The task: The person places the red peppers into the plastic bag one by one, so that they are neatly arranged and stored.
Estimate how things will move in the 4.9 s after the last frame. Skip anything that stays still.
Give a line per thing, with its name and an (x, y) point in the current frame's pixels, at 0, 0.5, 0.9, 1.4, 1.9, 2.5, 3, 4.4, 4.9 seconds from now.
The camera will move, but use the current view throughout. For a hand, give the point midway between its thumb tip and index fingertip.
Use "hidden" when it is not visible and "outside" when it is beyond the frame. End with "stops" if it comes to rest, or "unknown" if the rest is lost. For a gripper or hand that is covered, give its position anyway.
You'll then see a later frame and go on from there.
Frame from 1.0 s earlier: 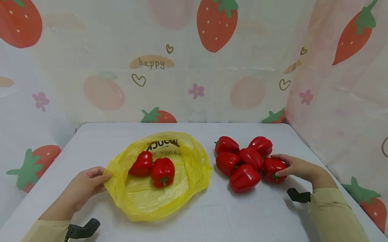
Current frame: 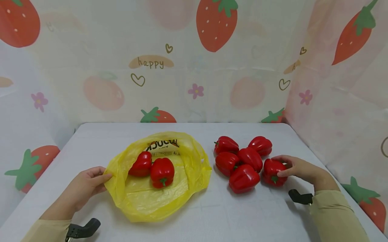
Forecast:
red bell pepper: (275, 172) (273, 164) (268, 151) (248, 145) (228, 145) (209, 155) (195, 164) (177, 174) (175, 170)
red bell pepper: (162, 173) (162, 173) (162, 173) (162, 173) (162, 173) (162, 173) (162, 173) (159, 165) (159, 159)
right hand: (266, 164) (265, 155) (260, 145) (241, 140) (223, 141) (205, 150) (191, 159) (174, 167) (171, 163)

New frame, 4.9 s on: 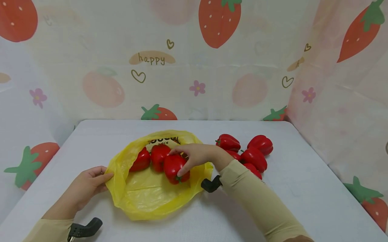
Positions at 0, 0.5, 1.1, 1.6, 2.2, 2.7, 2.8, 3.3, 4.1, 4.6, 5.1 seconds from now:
red bell pepper: (176, 169) (171, 167) (168, 172) stops
red bell pepper: (253, 171) (253, 171) (253, 171) (253, 171) (253, 171) (253, 171) (253, 171) (253, 171) (253, 171) (253, 171) (246, 181)
right hand: (172, 162) (167, 160) (165, 167) (165, 167) (170, 158) (181, 149) (184, 147) (203, 143) (237, 150) (240, 159) (242, 165)

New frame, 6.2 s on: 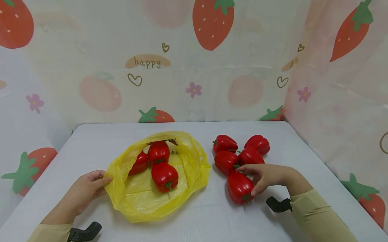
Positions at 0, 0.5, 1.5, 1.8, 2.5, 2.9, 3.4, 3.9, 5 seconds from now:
red bell pepper: (241, 187) (240, 188) (239, 189) (238, 187) (224, 173) (209, 166) (194, 162) (184, 166) (163, 171)
right hand: (238, 177) (236, 179) (234, 180) (234, 178) (220, 167) (206, 160) (192, 156) (182, 160) (163, 165)

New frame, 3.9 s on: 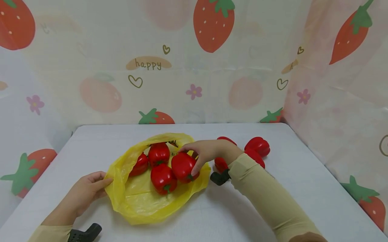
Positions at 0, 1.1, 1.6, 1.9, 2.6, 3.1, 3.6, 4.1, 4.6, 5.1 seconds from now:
red bell pepper: (185, 167) (164, 173) (159, 176) (157, 177) (155, 178) stops
right hand: (182, 162) (163, 166) (159, 168) (158, 169) (155, 171) (154, 173) (155, 172) (160, 167) (172, 154) (192, 144)

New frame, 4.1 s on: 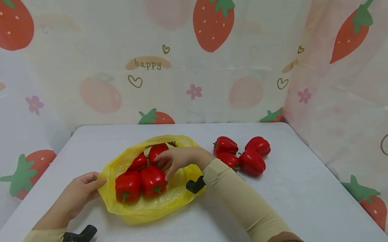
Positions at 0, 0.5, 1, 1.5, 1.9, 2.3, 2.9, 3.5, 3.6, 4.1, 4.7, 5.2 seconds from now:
red bell pepper: (228, 160) (228, 160) (228, 160) (228, 160) (228, 160) (228, 160) (230, 167) (228, 171) (228, 172) (229, 175) stops
right hand: (160, 167) (172, 154) (192, 144) (209, 143) (219, 146) (221, 152) (225, 157) (224, 162) (224, 163) (225, 166) (223, 169) (223, 170)

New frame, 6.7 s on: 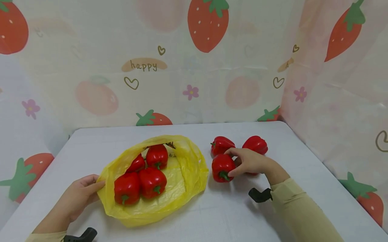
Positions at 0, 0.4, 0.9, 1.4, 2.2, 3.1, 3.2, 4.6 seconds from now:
red bell pepper: (223, 168) (220, 161) (205, 156) (186, 154) (172, 157) (169, 163) (167, 164) (171, 167)
right hand: (221, 163) (219, 156) (204, 152) (186, 151) (173, 153) (169, 158) (169, 159) (175, 153)

